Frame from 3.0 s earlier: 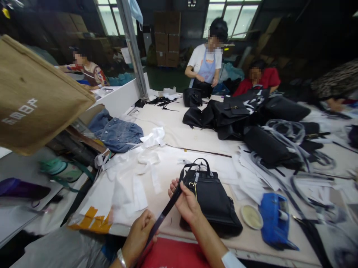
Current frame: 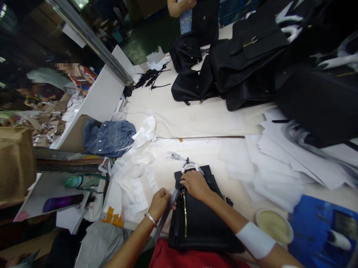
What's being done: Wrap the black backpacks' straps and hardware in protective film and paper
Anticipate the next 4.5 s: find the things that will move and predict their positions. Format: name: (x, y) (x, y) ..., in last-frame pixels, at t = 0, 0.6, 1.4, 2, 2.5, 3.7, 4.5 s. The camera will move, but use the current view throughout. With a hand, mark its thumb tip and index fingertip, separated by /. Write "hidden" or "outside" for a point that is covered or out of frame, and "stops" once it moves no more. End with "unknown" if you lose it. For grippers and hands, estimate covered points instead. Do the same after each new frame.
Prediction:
black backpack with film-wrapped straps: (202, 214) (206, 210) stops
left hand: (171, 195)/(170, 197) (181, 187)/(183, 188) (187, 183)/(188, 185) (188, 181)/(190, 185) (187, 182)/(190, 186) (186, 183)/(186, 191) (187, 187)/(188, 192)
right hand: (181, 182)/(183, 181) (188, 176)/(185, 178) (199, 177)/(195, 176) (194, 173)/(188, 168) (191, 175)/(187, 171) (188, 180)/(188, 179) (200, 175)/(197, 174)

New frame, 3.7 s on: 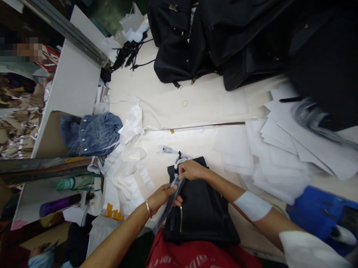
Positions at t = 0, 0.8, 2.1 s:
left hand: (177, 185)/(179, 192) (180, 187)/(181, 192) (187, 184)/(187, 189)
right hand: (181, 178)/(181, 178) (194, 173)/(190, 172) (192, 172)/(189, 170)

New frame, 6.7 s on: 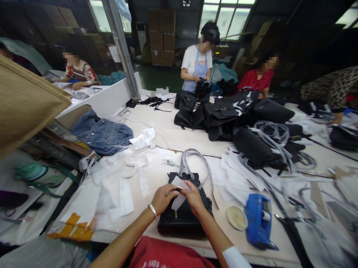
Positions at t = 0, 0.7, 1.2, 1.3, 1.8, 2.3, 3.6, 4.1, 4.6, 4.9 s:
black backpack with film-wrapped straps: (186, 210) (192, 203) (190, 209) (188, 206) (187, 204) (189, 206) (191, 207) (189, 206) (188, 205) (186, 204)
left hand: (177, 192)/(179, 191) (177, 192)/(171, 182) (175, 187)/(178, 182) (174, 186)/(177, 181) (173, 186)/(174, 183) (175, 191)/(180, 190) (177, 188)/(179, 185) stops
right hand: (183, 189)/(181, 181) (175, 189)/(176, 185) (180, 185)/(179, 184) (179, 184)/(179, 184) (177, 183)/(179, 178) (178, 185)/(180, 181) (184, 189)/(179, 184) (185, 190)/(181, 185) (184, 192)/(181, 186) (181, 190)/(178, 185)

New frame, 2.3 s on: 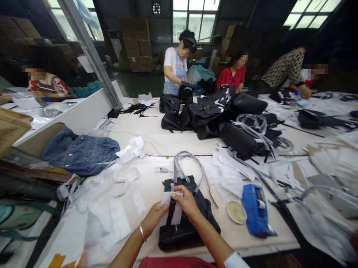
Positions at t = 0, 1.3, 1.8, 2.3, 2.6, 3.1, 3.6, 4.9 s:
black backpack with film-wrapped straps: (187, 216) (189, 216) (188, 216) (186, 214) (184, 214) (183, 215) (182, 215) (193, 212)
white wrapping paper strip: (171, 205) (173, 205) (174, 205) (172, 207) (172, 205) (172, 205) (174, 203) (186, 200)
left hand: (170, 203)/(176, 199) (172, 199)/(174, 195) (174, 200)/(178, 197) (172, 200)/(177, 198) (173, 200)/(176, 196) (175, 205)/(177, 196) (176, 203)/(179, 203) (185, 208)/(188, 206)
right hand: (173, 195)/(174, 190) (180, 198)/(174, 193) (181, 199)/(176, 194) (180, 201)/(176, 195) (176, 200)/(173, 195) (172, 197)/(174, 199) (179, 198)/(178, 198) (187, 198)/(188, 201)

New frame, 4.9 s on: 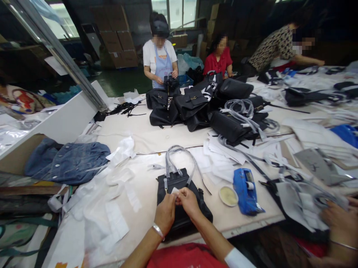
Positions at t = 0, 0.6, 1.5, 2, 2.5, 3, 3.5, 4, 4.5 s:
white wrapping paper strip: (175, 194) (174, 198) (168, 204) (171, 202) (164, 200) (167, 195) (165, 202) (169, 203) (165, 201)
left hand: (174, 202)/(178, 199) (178, 198)/(177, 199) (173, 198)/(173, 200) (175, 196)/(174, 198) (168, 193)/(169, 197) (170, 193)/(171, 195) (167, 190)/(169, 192) (171, 194)/(173, 197) (165, 201)/(170, 204)
right hand: (176, 191)/(177, 195) (178, 199)/(178, 195) unknown

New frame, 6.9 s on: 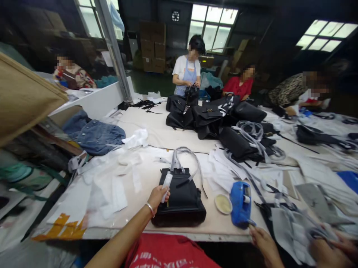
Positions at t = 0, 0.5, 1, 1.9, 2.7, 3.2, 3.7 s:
black backpack with film-wrapped straps: (179, 198) (177, 196) (177, 194) (181, 189) (182, 191) (184, 194) (178, 193)
white wrapping paper strip: (166, 186) (164, 185) (168, 185) (165, 186) (168, 184) (172, 182) (168, 185)
left hand: (168, 186)/(168, 190) (169, 187)/(168, 190) (171, 189)/(169, 190) (168, 179)/(169, 185) (169, 180)/(168, 186) (179, 185)/(179, 178) (195, 185)/(193, 189)
right hand: (248, 225)/(250, 232) (243, 232)/(245, 241) (174, 189)/(171, 192) (170, 183)/(170, 173) (201, 179)/(200, 180) (202, 184)/(202, 185) (213, 179)/(211, 180)

